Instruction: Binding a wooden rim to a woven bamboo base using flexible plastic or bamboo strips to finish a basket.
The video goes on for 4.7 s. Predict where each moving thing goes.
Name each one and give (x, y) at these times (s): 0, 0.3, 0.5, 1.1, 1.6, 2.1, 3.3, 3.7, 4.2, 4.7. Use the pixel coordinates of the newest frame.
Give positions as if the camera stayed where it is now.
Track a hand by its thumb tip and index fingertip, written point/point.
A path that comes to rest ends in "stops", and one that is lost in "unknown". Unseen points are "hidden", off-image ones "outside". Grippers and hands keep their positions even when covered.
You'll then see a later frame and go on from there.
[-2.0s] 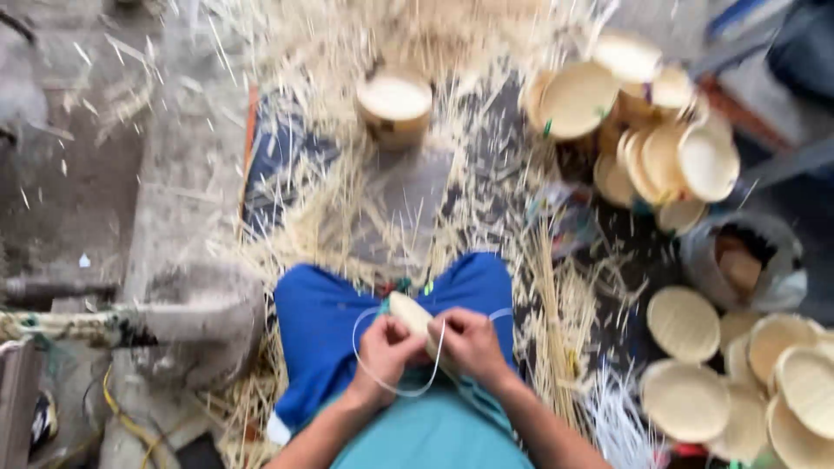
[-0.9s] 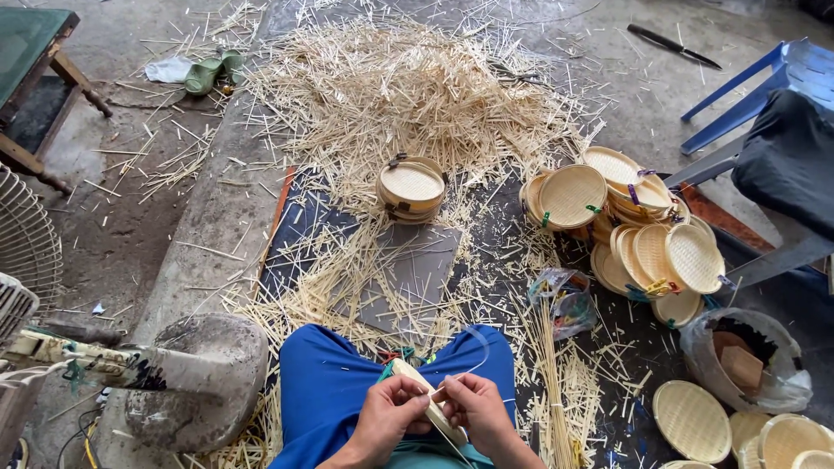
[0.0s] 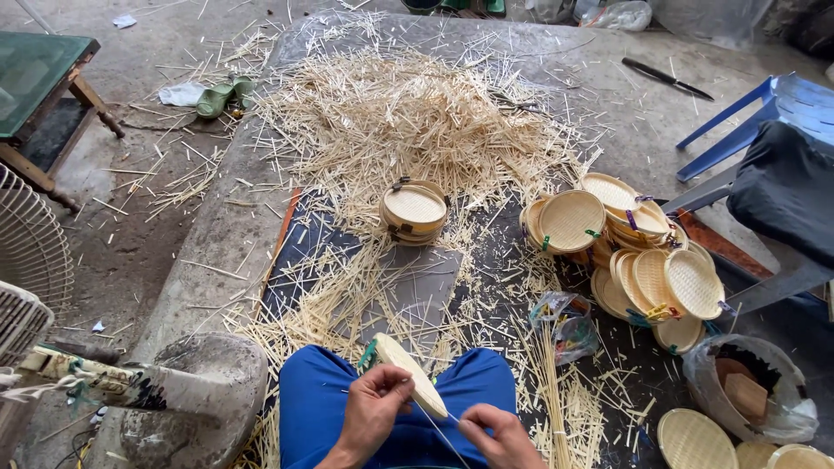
round woven bamboo basket with green clip: (409, 374) (390, 361) (424, 370) (420, 375) (415, 371) (415, 369) (423, 388) (448, 402) (459, 407) (435, 418)
white plastic binding strip: (443, 436) (460, 418) (447, 434) (436, 374) (431, 399) (433, 417) (494, 389) (486, 398) (491, 360) (444, 377)
left hand: (411, 385)/(413, 382) (390, 370)/(390, 369) (429, 388)/(430, 386) (428, 396)/(426, 392) (421, 389)/(418, 385) (413, 381)/(411, 379) (420, 389)/(412, 382) (447, 409)/(455, 395) (430, 366)/(438, 344) (424, 378)/(427, 377)

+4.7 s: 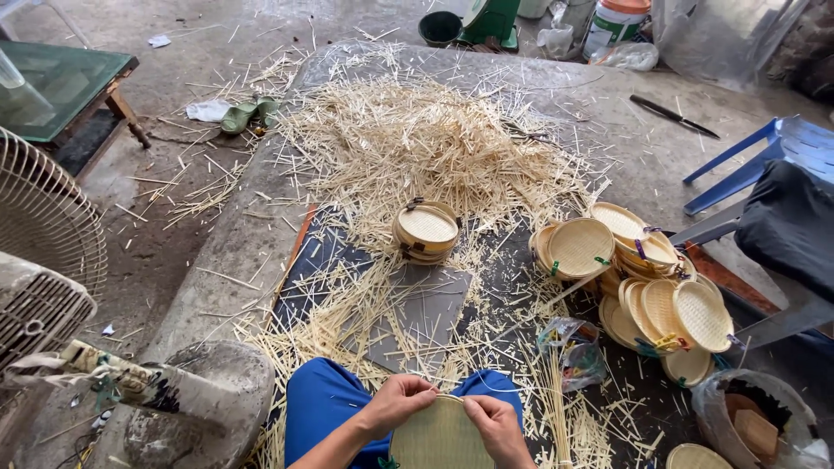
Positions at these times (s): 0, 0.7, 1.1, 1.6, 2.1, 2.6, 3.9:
round woven bamboo basket with green clip: (443, 438) (447, 449) (446, 457) (442, 437) (450, 444) (450, 443) (451, 455)
white plastic binding strip: (453, 396) (481, 394) (461, 404) (487, 367) (485, 375) (486, 378) (487, 386)
left hand: (433, 395)/(437, 395) (440, 415)/(452, 412) (439, 408)/(446, 409) (428, 399)/(437, 395) (428, 408)/(442, 395) (426, 410)/(439, 396) (434, 409)/(441, 407)
right hand: (468, 402)/(458, 405) (482, 414)/(497, 413) (471, 413)/(467, 416) (454, 406)/(447, 407) (449, 402)/(441, 405) (446, 403)/(441, 408) (466, 409)/(465, 408)

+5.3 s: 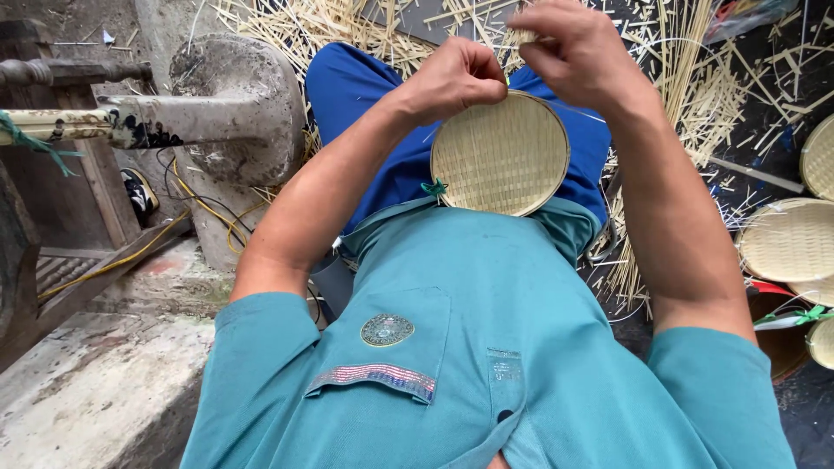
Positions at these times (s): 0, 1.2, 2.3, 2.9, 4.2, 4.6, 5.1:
round woven bamboo basket with green clip: (500, 154) (492, 181) (494, 189) (495, 194) (498, 185) (499, 179) (504, 171)
white plastic binding strip: (567, 107) outside (504, 263) (501, 253) (447, 202) (449, 196) (460, 179)
left hand: (500, 94)/(500, 93) (495, 119)/(487, 113) (500, 141)/(506, 132) (504, 142)/(508, 134) (506, 130)/(508, 124) (508, 124)/(510, 118) (509, 116)/(508, 110)
right hand: (520, 54)/(512, 36) outside outside (680, 20)/(672, 20) (554, 58)/(552, 64) (543, 55)/(540, 62) (528, 76)/(519, 73)

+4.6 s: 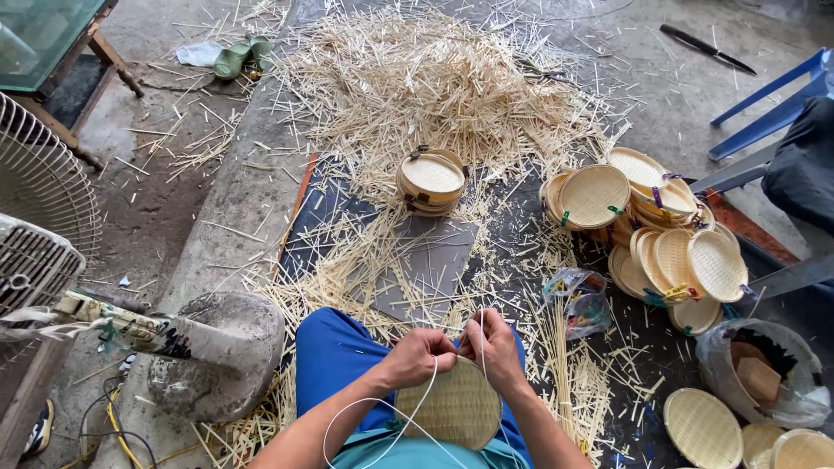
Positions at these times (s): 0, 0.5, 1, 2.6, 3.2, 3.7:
round woven bamboo basket with green clip: (448, 403) (451, 400) (431, 369) (424, 333) (449, 381) (449, 379)
white plastic binding strip: (410, 417) (418, 406) (409, 385) (502, 372) (447, 328) (450, 328)
left hand: (452, 360)/(453, 358) (452, 356)/(451, 353) (434, 328)/(436, 325) (406, 296)/(410, 289) (452, 350)/(456, 347) (453, 355)/(458, 352)
right hand: (469, 322)/(468, 327) (461, 336)/(456, 335) (455, 345)/(455, 335) (611, 358)/(604, 346) (464, 328)/(465, 317) (469, 321)/(472, 313)

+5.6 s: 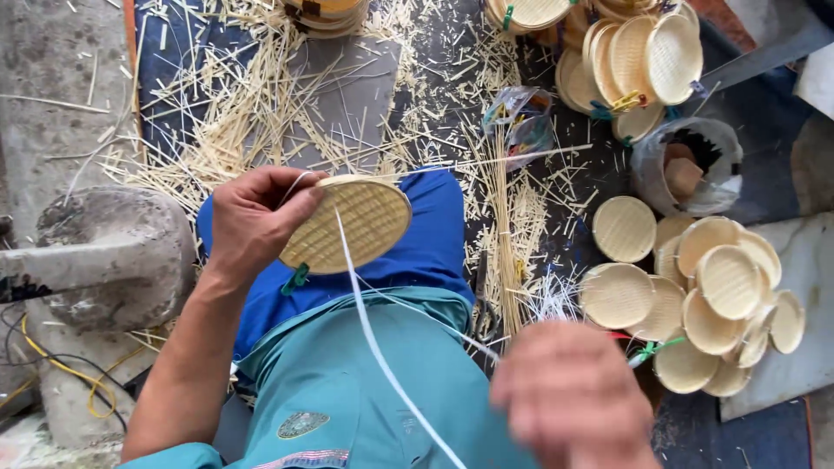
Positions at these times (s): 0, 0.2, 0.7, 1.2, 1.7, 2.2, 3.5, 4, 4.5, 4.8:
round woven bamboo basket with green clip: (343, 224) (346, 222) (355, 233) (392, 265) (408, 283) (408, 285) (397, 232) (397, 234) (391, 215) (397, 216)
white plastic binding strip: (378, 352) (387, 347) (410, 337) (388, 335) (368, 333) (368, 331) (353, 316) (345, 310) (376, 227) (394, 232)
left hand: (320, 195)/(320, 180) (313, 190)/(311, 173) (325, 196)/(325, 183) (391, 232)/(395, 222) (414, 254)/(416, 243) (416, 259)/(419, 244) (380, 211)/(381, 200) (378, 208)/(380, 201) (336, 180)/(333, 173) (341, 183)/(339, 176)
right hand: (571, 439)/(551, 428) (542, 235)/(549, 237) (541, 236)/(539, 232) (551, 207)/(543, 202) (448, 218)/(448, 211) (449, 215)/(448, 209) (387, 226)/(383, 222) (389, 225)/(383, 212) (418, 271)/(404, 254) (456, 295)/(440, 278)

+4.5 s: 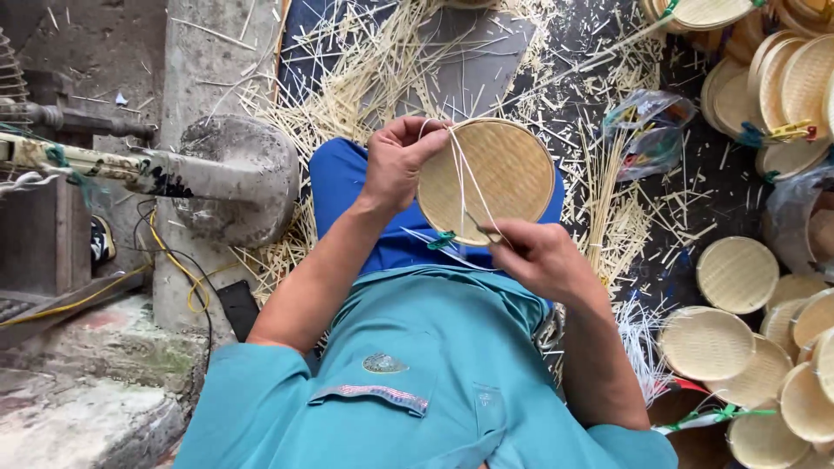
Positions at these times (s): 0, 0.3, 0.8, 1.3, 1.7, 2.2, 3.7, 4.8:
round woven bamboo basket with green clip: (486, 181) (492, 183) (495, 188) (489, 171) (488, 169) (478, 160) (462, 163) (459, 158)
white plastic binding strip: (469, 189) (488, 197) (452, 216) (471, 257) (470, 265) (465, 269) (547, 215) (524, 253)
left hand: (442, 133)/(441, 126) (446, 137)/(446, 130) (462, 144)/(463, 134) (450, 136)/(451, 125) (451, 137)/(451, 126) (435, 128)/(434, 118) (426, 112)/(424, 108) (415, 109)/(412, 106)
right hand: (501, 243)/(490, 223) (538, 275)/(526, 255) (515, 171)/(513, 161) (487, 190)/(469, 173) (493, 173)/(484, 175) (491, 183)/(485, 186) outside/(833, 269) (804, 371)/outside

